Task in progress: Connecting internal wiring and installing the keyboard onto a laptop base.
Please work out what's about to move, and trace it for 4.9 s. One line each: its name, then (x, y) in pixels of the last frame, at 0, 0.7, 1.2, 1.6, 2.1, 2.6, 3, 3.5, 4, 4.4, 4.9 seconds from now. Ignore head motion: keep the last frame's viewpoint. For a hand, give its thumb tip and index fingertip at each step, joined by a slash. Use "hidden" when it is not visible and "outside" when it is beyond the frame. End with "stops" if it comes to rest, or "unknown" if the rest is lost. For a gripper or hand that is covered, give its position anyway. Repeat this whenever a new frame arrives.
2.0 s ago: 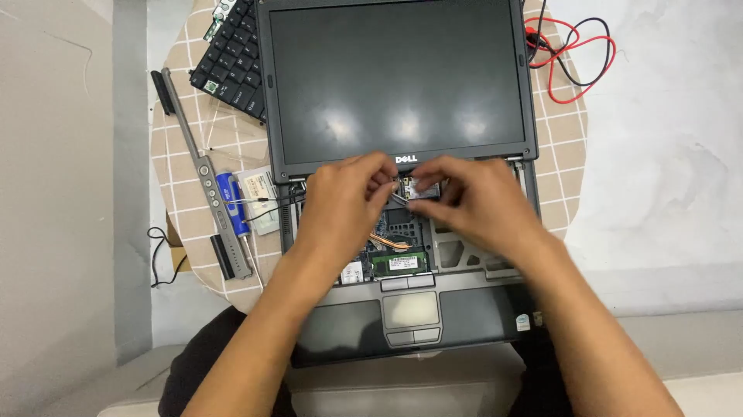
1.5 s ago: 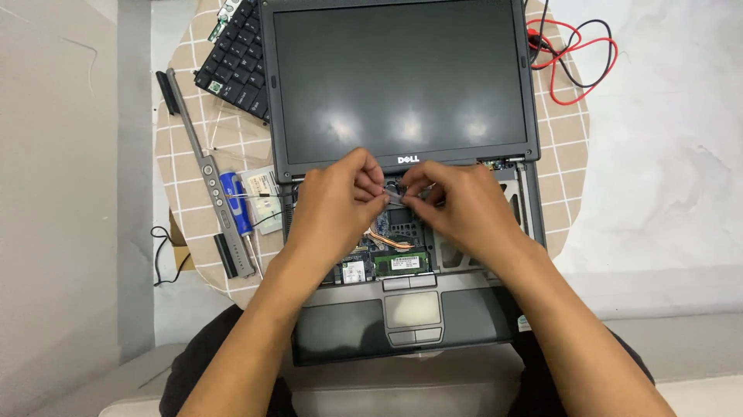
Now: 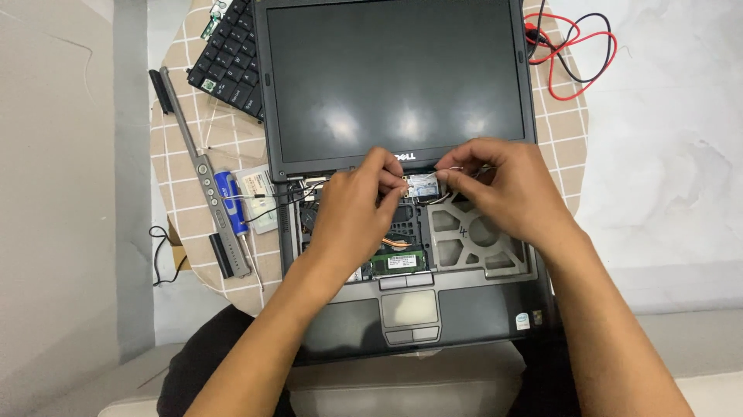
thin white antenna wire: (439, 199) (435, 200) (431, 197) (404, 192) (402, 191) (399, 191) (399, 193) (402, 193) (413, 187) (409, 194) (409, 195)
left hand: (400, 193)/(399, 177) (392, 197)/(401, 181) (392, 194)/(401, 178) (394, 198)/(393, 178) (393, 199)/(388, 180) (392, 200)/(392, 201) (391, 198)/(395, 203) (391, 197)/(397, 201) (388, 201)/(399, 196) stops
right hand: (445, 179)/(441, 170) (460, 215)/(452, 210) (455, 204)/(448, 204) (415, 197)/(407, 190) (415, 192)/(410, 190) (419, 193)/(415, 190) stops

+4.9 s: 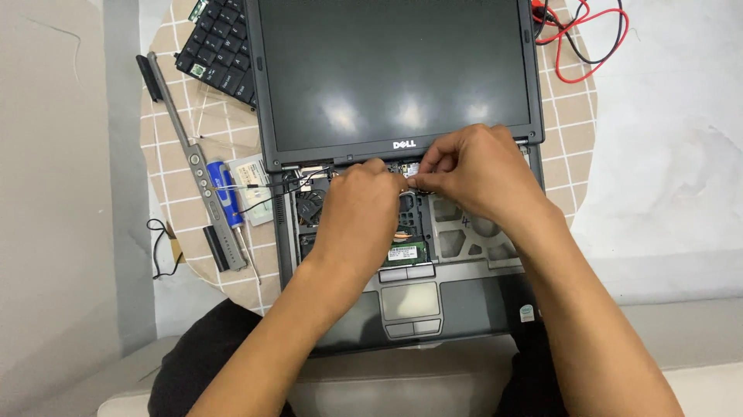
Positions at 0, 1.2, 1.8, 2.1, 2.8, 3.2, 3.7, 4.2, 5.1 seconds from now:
thin white antenna wire: (410, 185) (416, 181) (405, 187) (397, 193) stops
left hand: (387, 197)/(403, 190) (406, 188)/(391, 169) (398, 195)/(400, 193) stops
right hand: (419, 183)/(419, 179) (416, 174)/(413, 164) (411, 182)/(418, 168) (416, 188)/(413, 183) (423, 187)/(414, 187) (428, 190)/(418, 195) (422, 194)/(420, 202) (442, 196)/(419, 196) (424, 185)/(413, 179)

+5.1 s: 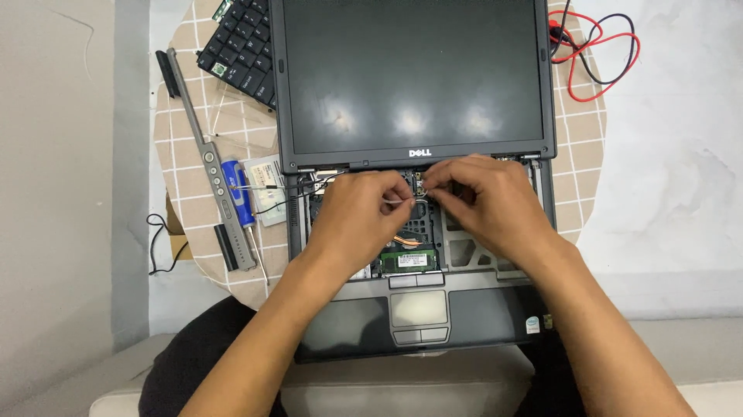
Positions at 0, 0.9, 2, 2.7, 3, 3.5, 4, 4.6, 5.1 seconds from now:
left hand: (410, 203)/(411, 204) (400, 186)/(407, 191) (404, 188)/(411, 182) (410, 188)/(416, 169) (408, 188)/(416, 168) (397, 192)/(417, 159) (398, 191)/(409, 157) (404, 188)/(404, 172) (406, 190)/(394, 178)
right hand: (436, 193)/(426, 187) (426, 196)/(421, 177) (426, 197)/(428, 197) (433, 193)/(430, 186) (433, 195)/(428, 186) (432, 194)/(430, 187) (432, 192)/(433, 187) (432, 184)/(433, 177) (431, 201)/(446, 182)

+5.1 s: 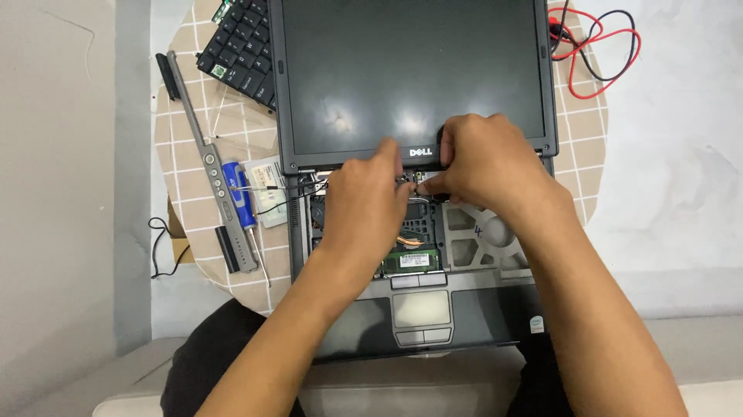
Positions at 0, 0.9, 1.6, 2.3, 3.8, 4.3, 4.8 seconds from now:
left hand: (407, 189)/(394, 177) (404, 194)/(402, 174) (400, 184)/(402, 186) (417, 180)/(405, 188) (403, 183)/(408, 180) (396, 191)/(417, 189) (396, 193)/(417, 188)
right hand: (431, 200)/(447, 180) (431, 192)/(448, 163) (433, 189)/(448, 162) (433, 187)/(449, 162) (434, 190)/(451, 161) (435, 187)/(444, 163) (434, 194)/(442, 166)

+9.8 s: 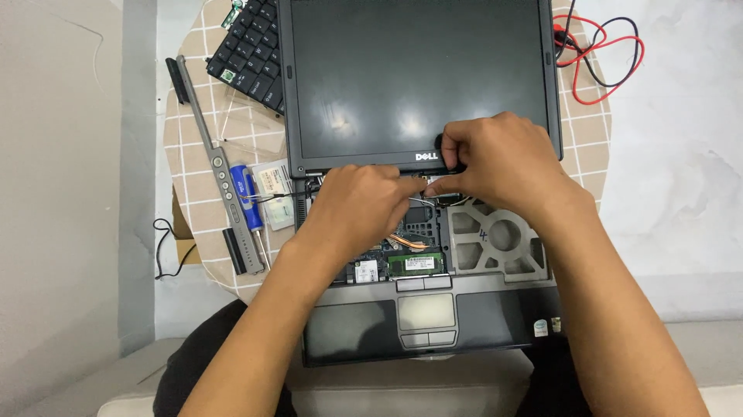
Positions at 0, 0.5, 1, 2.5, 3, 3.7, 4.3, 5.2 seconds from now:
left hand: (400, 197)/(416, 189) (398, 195)/(417, 188) (400, 197)/(418, 190) (403, 190)/(419, 178) (404, 180)/(421, 168) (401, 197)/(420, 187) (405, 195)/(420, 188) (405, 195)/(416, 194)

